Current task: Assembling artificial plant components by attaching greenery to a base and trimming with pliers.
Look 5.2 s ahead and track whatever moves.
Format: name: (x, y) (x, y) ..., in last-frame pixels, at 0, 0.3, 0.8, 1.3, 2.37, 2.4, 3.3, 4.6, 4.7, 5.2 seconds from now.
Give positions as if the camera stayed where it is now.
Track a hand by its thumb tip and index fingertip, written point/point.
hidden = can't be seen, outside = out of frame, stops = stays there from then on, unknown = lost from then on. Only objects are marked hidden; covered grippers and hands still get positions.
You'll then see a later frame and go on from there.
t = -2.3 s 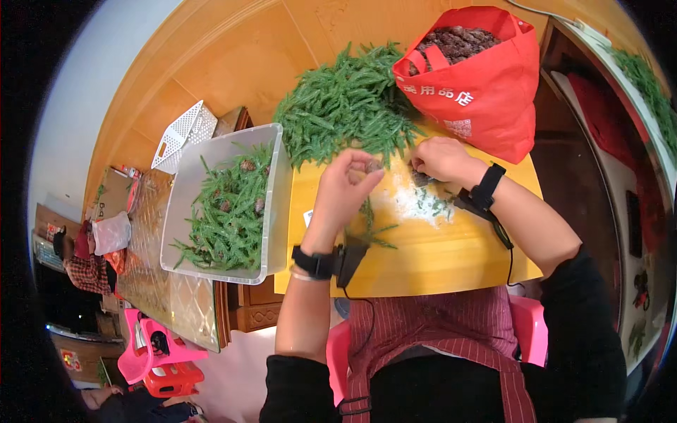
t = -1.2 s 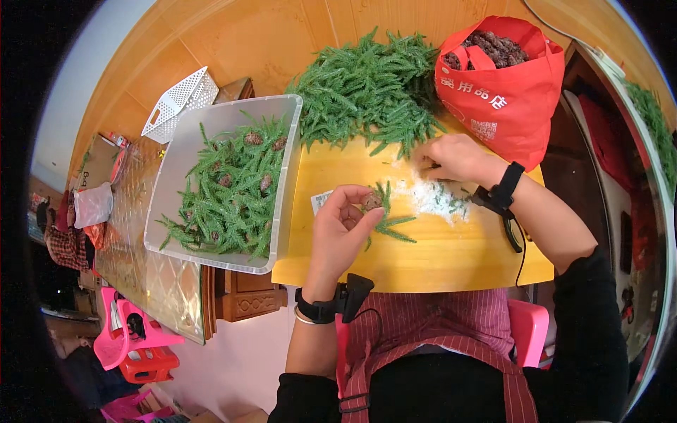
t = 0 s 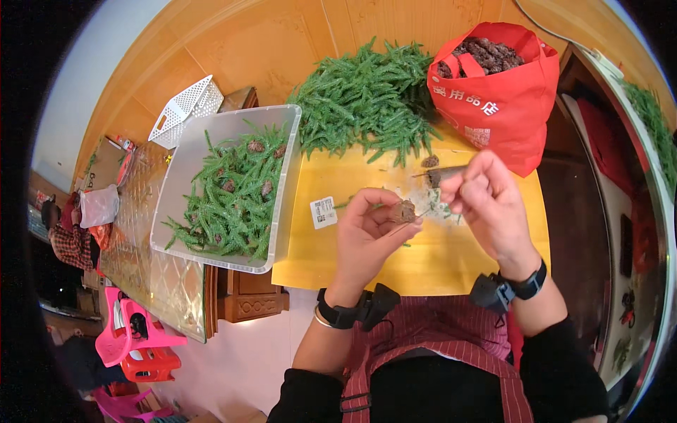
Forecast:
small brown pine cone: (403, 213) (425, 218) (430, 223) (441, 227) (441, 229) (440, 229) (436, 218) (455, 247) stops
thin brown wire: (429, 209) (440, 217) (443, 220) hidden hidden hidden (418, 196) (459, 219) (462, 220) (467, 220)
left hand: (414, 226)/(394, 200) (436, 236)/(415, 199) (453, 241)/(421, 204) (462, 249)/(430, 212) (418, 228)/(437, 212) (418, 228)/(437, 212) (431, 220)/(441, 197) (450, 246)/(464, 240) (451, 248)/(464, 239) (450, 247)/(455, 232)
right hand: (466, 180)/(467, 174) (466, 209)/(473, 202) (470, 219)/(478, 214) (469, 221)/(479, 220) (469, 217)/(468, 212) (469, 216)/(465, 213) (464, 220)/(468, 218) (464, 260)/(460, 231) (464, 252)/(463, 234) (470, 247)/(464, 231)

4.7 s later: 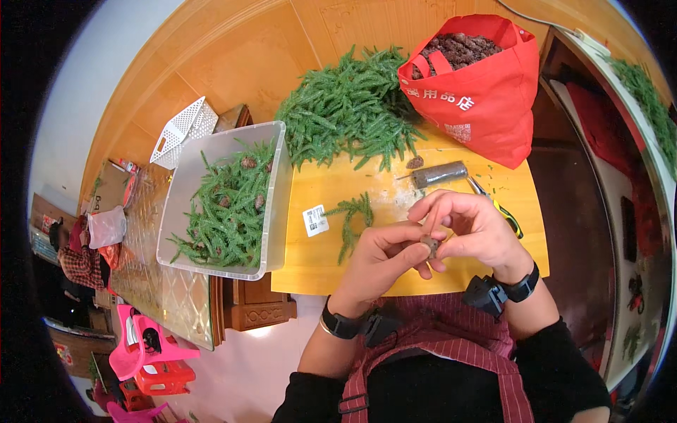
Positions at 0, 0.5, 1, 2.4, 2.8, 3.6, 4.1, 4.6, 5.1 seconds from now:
small brown pine cone: (428, 246) (427, 245) (429, 250) (433, 243) (422, 237) (419, 231) (429, 242) (426, 245) (430, 234)
yellow and black pliers: (495, 206) (495, 206) (495, 206) (495, 206) (490, 207) (507, 239) (494, 242) (494, 246) (490, 246)
thin brown wire: (434, 219) (436, 218) (443, 228) (443, 231) (433, 226) (420, 214) (437, 225) (439, 230) (440, 219)
left hand: (425, 247)/(439, 237) (422, 246)/(427, 231) (421, 251)/(419, 239) (440, 255)/(431, 234) (424, 246)/(422, 224) (409, 232)/(415, 216) (419, 242)/(425, 226) (413, 237)/(422, 225) (424, 241)/(424, 226)
right hand: (437, 250)/(434, 233) (441, 244)/(434, 229) (437, 248)/(435, 238) (456, 239)/(452, 226) (493, 225)/(499, 203) (506, 263)/(508, 249) (503, 263)/(511, 254) stops

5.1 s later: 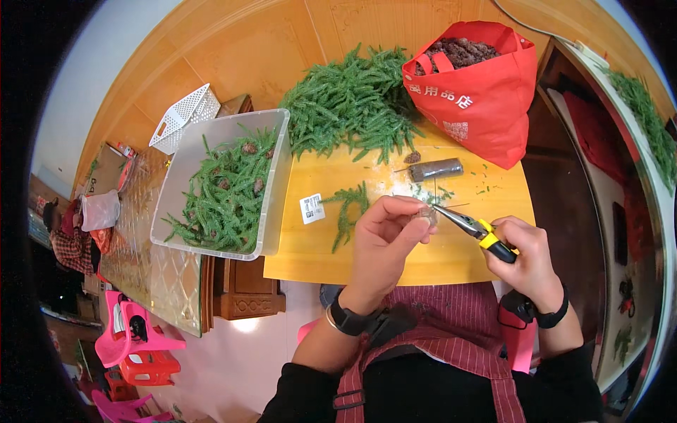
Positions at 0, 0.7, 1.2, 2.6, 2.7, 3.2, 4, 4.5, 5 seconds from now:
small brown pine cone: (426, 217) (431, 215) (433, 215) (458, 222) (464, 222) (459, 228) (451, 249) (456, 249) (458, 249)
green artificial pine sprig: (349, 204) (349, 204) (349, 204) (349, 204) (349, 204) (396, 203) (430, 214) (436, 222) (434, 227)
yellow and black pliers: (483, 235) (488, 236) (491, 237) (504, 220) stops
thin brown wire: (436, 205) (443, 202) (444, 203) (474, 203) (475, 203) (467, 209) (461, 224) (464, 226) (468, 226)
left hand: (421, 223)/(421, 209) (428, 225)/(425, 207) (428, 224)/(430, 209) (411, 224)/(398, 209) (376, 213)/(359, 204) (391, 219)/(388, 210) (415, 212)/(421, 188) (425, 226)/(426, 184) (418, 210)/(418, 210)
right hand: (492, 251)/(502, 245) (492, 252)/(503, 247) (493, 254)/(502, 249) (472, 215)/(460, 209) (479, 212)/(467, 205) (471, 223)/(460, 212) (455, 242)/(441, 238) (457, 244)/(447, 240) (460, 243)/(450, 240)

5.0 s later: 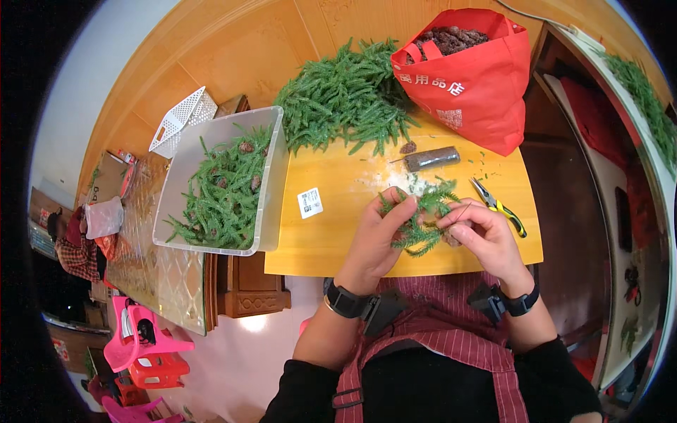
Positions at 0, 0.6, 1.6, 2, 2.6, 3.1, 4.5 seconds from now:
small brown pine cone: (453, 236) (456, 227) (445, 214) (447, 213) (444, 214) (446, 212) hidden
green artificial pine sprig: (422, 213) (424, 205) (432, 200) (432, 202) (434, 198) (440, 199) (437, 208)
left hand: (410, 198)/(410, 198) (413, 204)/(411, 197) (422, 207)/(422, 203) (431, 209)/(426, 199) (427, 213)/(421, 205) (428, 214)/(423, 209) (431, 230)/(431, 220)
right hand: (454, 230)/(445, 228) (461, 228)/(455, 220) (447, 224)/(465, 212) (446, 222)/(468, 201) (444, 223)/(468, 203) (446, 221)/(469, 204) (456, 231)/(452, 210)

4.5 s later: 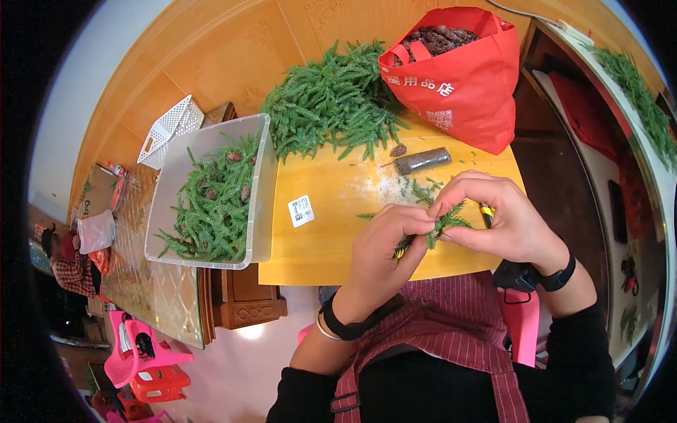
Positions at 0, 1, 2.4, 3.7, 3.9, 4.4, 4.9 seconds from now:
small brown pine cone: hidden hidden hidden (421, 290) (420, 292) (419, 296) (428, 258)
green artificial pine sprig: (433, 221) (425, 211) (429, 212) (437, 283) (437, 286) (436, 289) (438, 249)
yellow and black pliers: (487, 211) (487, 211) hidden (492, 253) (491, 252) (491, 255) (490, 247)
left hand: (425, 236)/(424, 226) (429, 234)/(432, 227) (418, 223)/(419, 218) (422, 271)/(422, 260) (421, 273)/(421, 261) (423, 279)/(422, 264) (427, 254)/(423, 244)
right hand: (451, 237)/(446, 215) (461, 229)/(465, 221) (459, 241)/(457, 221) (506, 276)/(510, 264) (506, 274)/(513, 262) (500, 269)/(516, 259) (494, 264)/(509, 259)

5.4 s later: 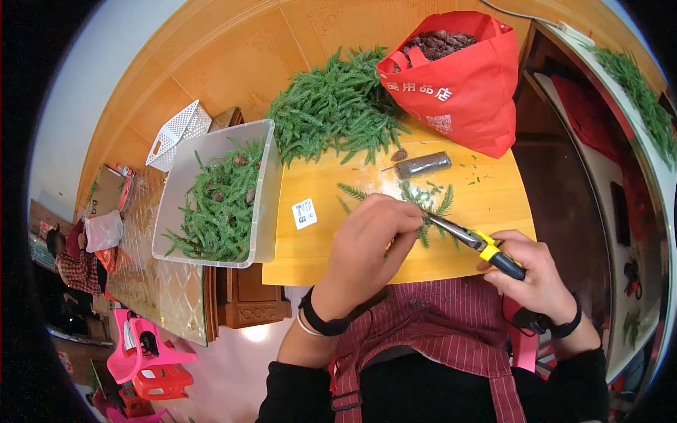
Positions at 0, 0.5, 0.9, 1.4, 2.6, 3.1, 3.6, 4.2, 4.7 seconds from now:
small brown pine cone: (430, 271) (441, 283) (444, 283) (445, 277) (411, 289) (414, 250) (404, 297) (407, 248) hidden
green artificial pine sprig: (421, 215) (453, 272) (458, 274) (458, 271) (424, 283) (422, 239) (420, 293) (417, 237) (418, 285)
yellow and black pliers: (483, 245) (508, 208) (489, 208) (484, 188) (485, 249) (485, 233) (479, 247) (481, 236) (475, 232)
left hand: (411, 226)/(412, 224) (439, 273)/(436, 261) (442, 272)/(438, 263) (442, 269)/(441, 259) (411, 274)/(401, 258) (406, 242)/(406, 235) (412, 272)/(397, 261) (399, 239)/(401, 233) (405, 261)/(404, 252)
right hand: (492, 276)/(500, 268) (496, 262)/(487, 223) (469, 282)/(463, 225) (463, 267)/(465, 223) (488, 280)/(501, 256) (492, 270)/(502, 251) (483, 277)/(492, 257) (487, 274)/(501, 256) (483, 258)/(491, 242)

